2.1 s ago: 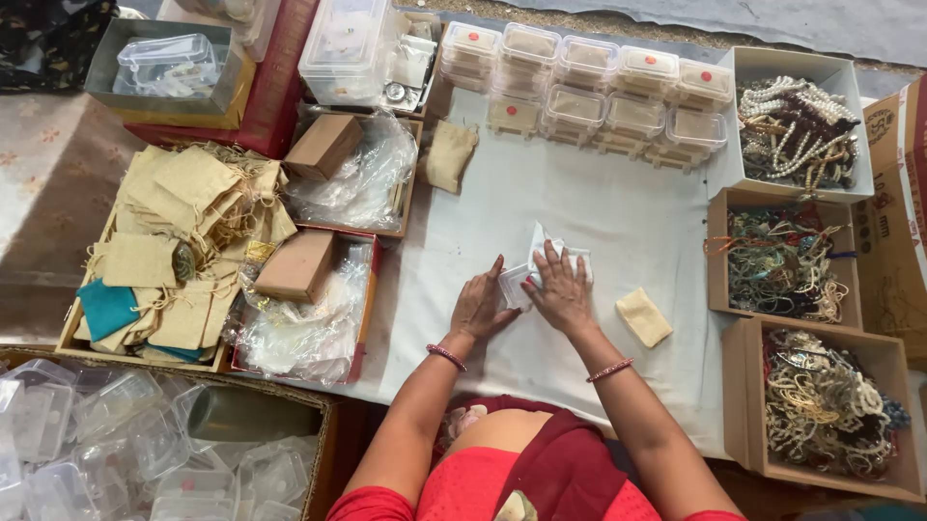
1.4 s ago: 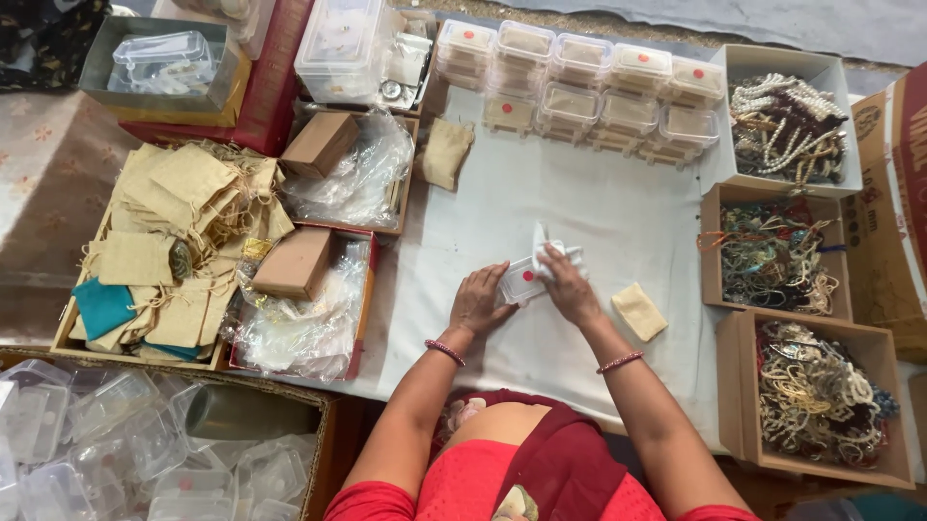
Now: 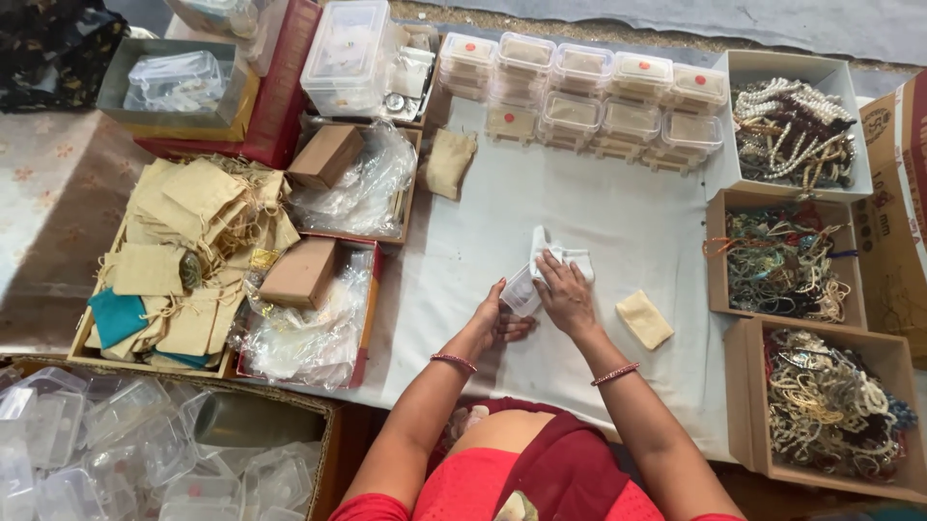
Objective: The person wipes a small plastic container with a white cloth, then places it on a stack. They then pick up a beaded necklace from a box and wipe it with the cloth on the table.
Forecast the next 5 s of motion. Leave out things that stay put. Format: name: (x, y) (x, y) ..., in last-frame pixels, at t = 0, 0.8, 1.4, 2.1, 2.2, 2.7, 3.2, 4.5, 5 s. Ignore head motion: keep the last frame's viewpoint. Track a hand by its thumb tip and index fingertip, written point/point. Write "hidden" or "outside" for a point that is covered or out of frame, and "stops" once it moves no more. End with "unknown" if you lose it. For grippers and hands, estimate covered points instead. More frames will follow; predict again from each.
small clear plastic container with red sticker: (526, 291) (513, 298) (519, 290) (528, 291) (523, 294) (521, 292) (528, 289) (538, 267) (537, 280)
white cloth: (559, 259) (535, 275) (540, 270) (559, 265) (549, 274) (548, 272) (557, 264) (595, 255) (579, 282)
left hand: (501, 277)/(524, 306) (500, 276)/(523, 283) (503, 272)/(528, 295) (506, 274)/(523, 301) (504, 275)/(527, 301) (505, 274)/(525, 307) (506, 277)/(530, 304) (532, 305)/(522, 273) (539, 307)/(519, 271)
right hand: (535, 282)/(538, 256) (494, 323)/(504, 281) (508, 304)/(519, 268) (520, 281)/(543, 249) (507, 297)/(528, 263) (508, 299)/(525, 264) (531, 287)/(538, 259) (569, 297)/(561, 257) (556, 301)/(554, 282)

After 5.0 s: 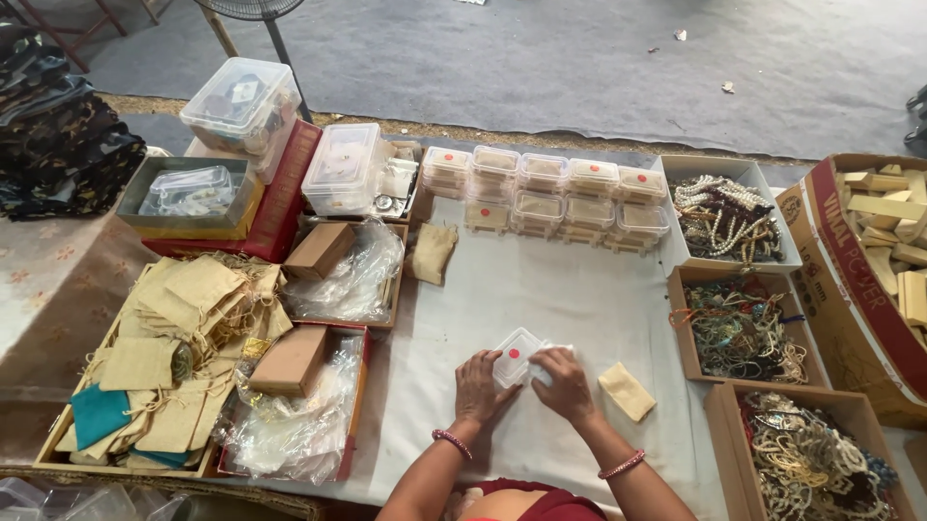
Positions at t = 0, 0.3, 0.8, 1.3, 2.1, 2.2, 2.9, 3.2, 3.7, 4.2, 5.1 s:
white cloth: (555, 356) (558, 347) (541, 332) (531, 336) (501, 339) (505, 342) (510, 337) (528, 337) (512, 340) (528, 338) (542, 355)
left hand: (520, 385)/(498, 350) (515, 379)/(494, 344) (517, 401)/(490, 339) (524, 396)/(503, 354) (520, 403)/(499, 359) (520, 404)/(502, 356) (521, 401)/(506, 355) (520, 401)/(505, 355) (522, 400)/(508, 356) stops
right hand: (535, 377)/(532, 358) (549, 356)/(546, 339) (537, 331)/(544, 317) (537, 348)/(522, 339) (501, 353)/(490, 336) (510, 355)/(498, 342) (515, 346)/(504, 337) (521, 346)/(520, 338) (514, 359)/(502, 344) (539, 351)/(523, 340) (539, 379)/(533, 369)

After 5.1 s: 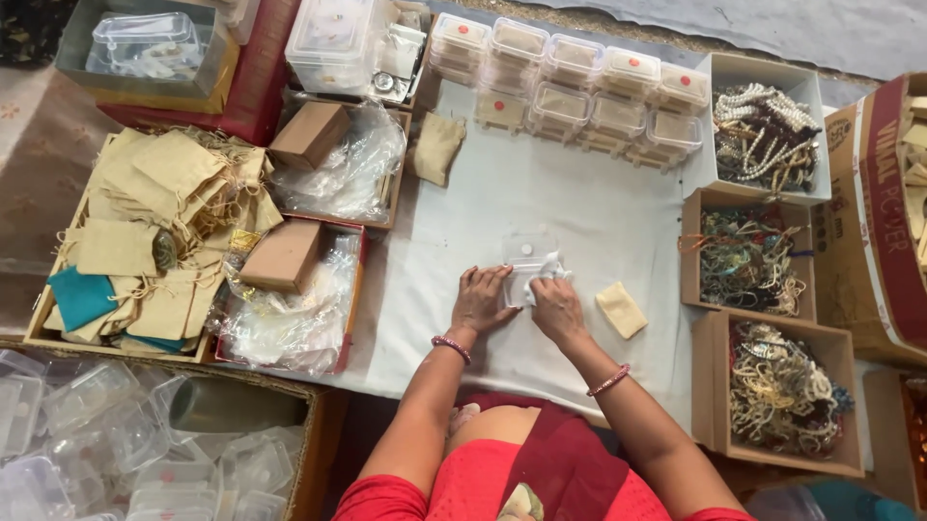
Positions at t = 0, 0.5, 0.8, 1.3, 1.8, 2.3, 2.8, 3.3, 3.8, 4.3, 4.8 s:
white cloth: (545, 275) (522, 283) (523, 284) (517, 289) (524, 285) (524, 294) (517, 284) (513, 288) (506, 289) (535, 294) (521, 293)
left hand: (518, 309)/(508, 266) (516, 312)/(504, 260) (513, 311)/(503, 257) (515, 314)/(509, 258) (510, 314)/(512, 259) (510, 312)/(514, 266) (515, 316)/(502, 269) (513, 317)/(503, 256) (493, 296)/(504, 258) (507, 316)/(493, 247) (510, 321)/(498, 252)
right hand: (539, 298)/(534, 287) (514, 307)/(517, 284) (514, 305)/(520, 280) (511, 309)/(514, 289) (508, 307)/(520, 294) (519, 302)/(529, 304) (519, 292)/(522, 271) (514, 303)/(525, 287) (502, 299)/(509, 288) (513, 302)/(496, 285) (499, 306)/(501, 282)

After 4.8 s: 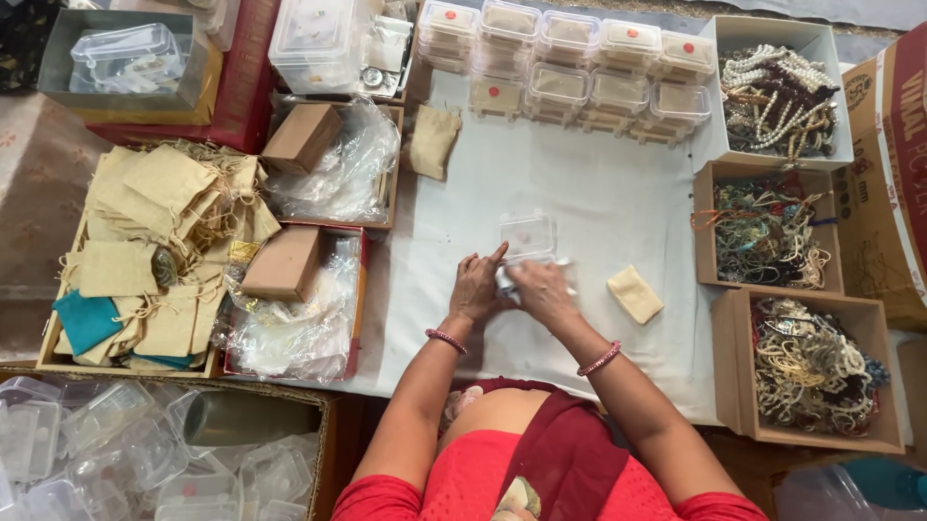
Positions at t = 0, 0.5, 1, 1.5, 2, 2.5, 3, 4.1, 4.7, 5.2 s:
small clear plastic container with red sticker: (529, 255) (526, 256) (529, 254) (524, 256) (525, 257) (532, 254) (532, 252) (509, 274) (519, 273) (537, 266)
white cloth: (530, 281) (557, 292) (546, 289) (570, 294) (564, 291) (530, 310) (530, 320) (519, 291) (530, 283) (520, 290)
left hand: (520, 310)/(503, 241) (523, 313)/(504, 243) (520, 309)/(505, 243) (523, 314)/(503, 244) (524, 310)/(505, 247) (499, 287)/(512, 251) (528, 271)/(515, 271) (483, 263)/(506, 265) stops
right hand: (509, 296)/(509, 272) (535, 277)/(538, 273) (517, 290)/(511, 280) (532, 284)/(533, 281) (534, 284)/(544, 272) (516, 281)/(521, 273) (556, 289)/(554, 278) (508, 292)/(517, 251) (537, 274)/(527, 250) (512, 285)/(499, 264)

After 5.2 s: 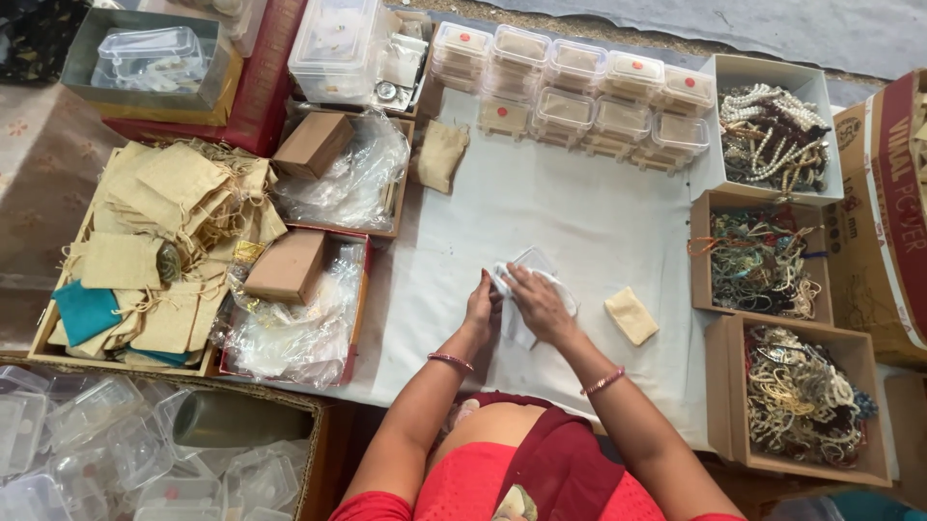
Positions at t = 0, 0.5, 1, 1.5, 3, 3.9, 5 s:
small clear plastic container with red sticker: (537, 279) (538, 285) (536, 293) (534, 283) (533, 284) (531, 285) (517, 273)
white cloth: (521, 301) (537, 298) (558, 285) (543, 302) (518, 340) (553, 290) (529, 280)
left hand: (483, 274)/(502, 281) (485, 268)/(506, 279) (493, 271)/(506, 279) (495, 273)/(508, 280) (503, 283)/(503, 284) (505, 283)/(506, 284) (469, 271)/(504, 270)
right hand: (514, 296)/(501, 274) (518, 309)/(499, 284) (558, 291)/(558, 276) (547, 296)/(540, 290) (527, 319)/(523, 308) (559, 295)/(555, 281) (498, 313)/(482, 281)

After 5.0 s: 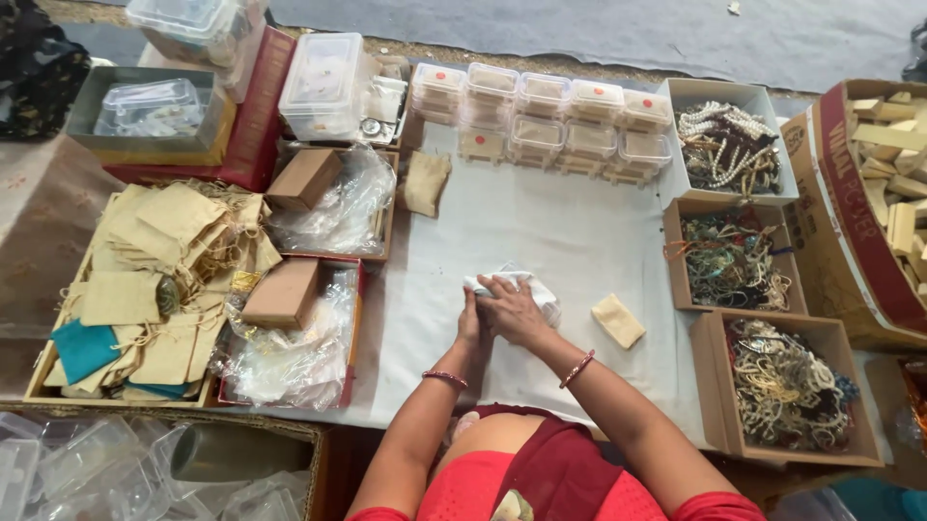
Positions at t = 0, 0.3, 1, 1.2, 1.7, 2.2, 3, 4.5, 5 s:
white cloth: (519, 292) (517, 295) (597, 234) (597, 234) (597, 234) (597, 234) (597, 234) (523, 272) (528, 264)
folded beige fabric pouch: (617, 320) (617, 320) (617, 316) (615, 306) (509, 306) (506, 301) (509, 301) hidden (499, 304)
left hand: (461, 287)/(495, 285) (478, 288)/(489, 298) (499, 324)/(496, 312) (501, 323)/(487, 314) (492, 329)/(492, 284) (498, 331)/(497, 314) (513, 339)/(499, 288) (509, 328)/(491, 277) (511, 337)/(480, 272)
right hand: (491, 327)/(474, 297) (511, 278)/(509, 258) (615, 345)/(620, 320) (622, 322)/(625, 305) (526, 308)/(518, 298) (523, 323)/(521, 316) (533, 297)/(533, 293) (514, 286)/(522, 265) (516, 291)/(528, 263)

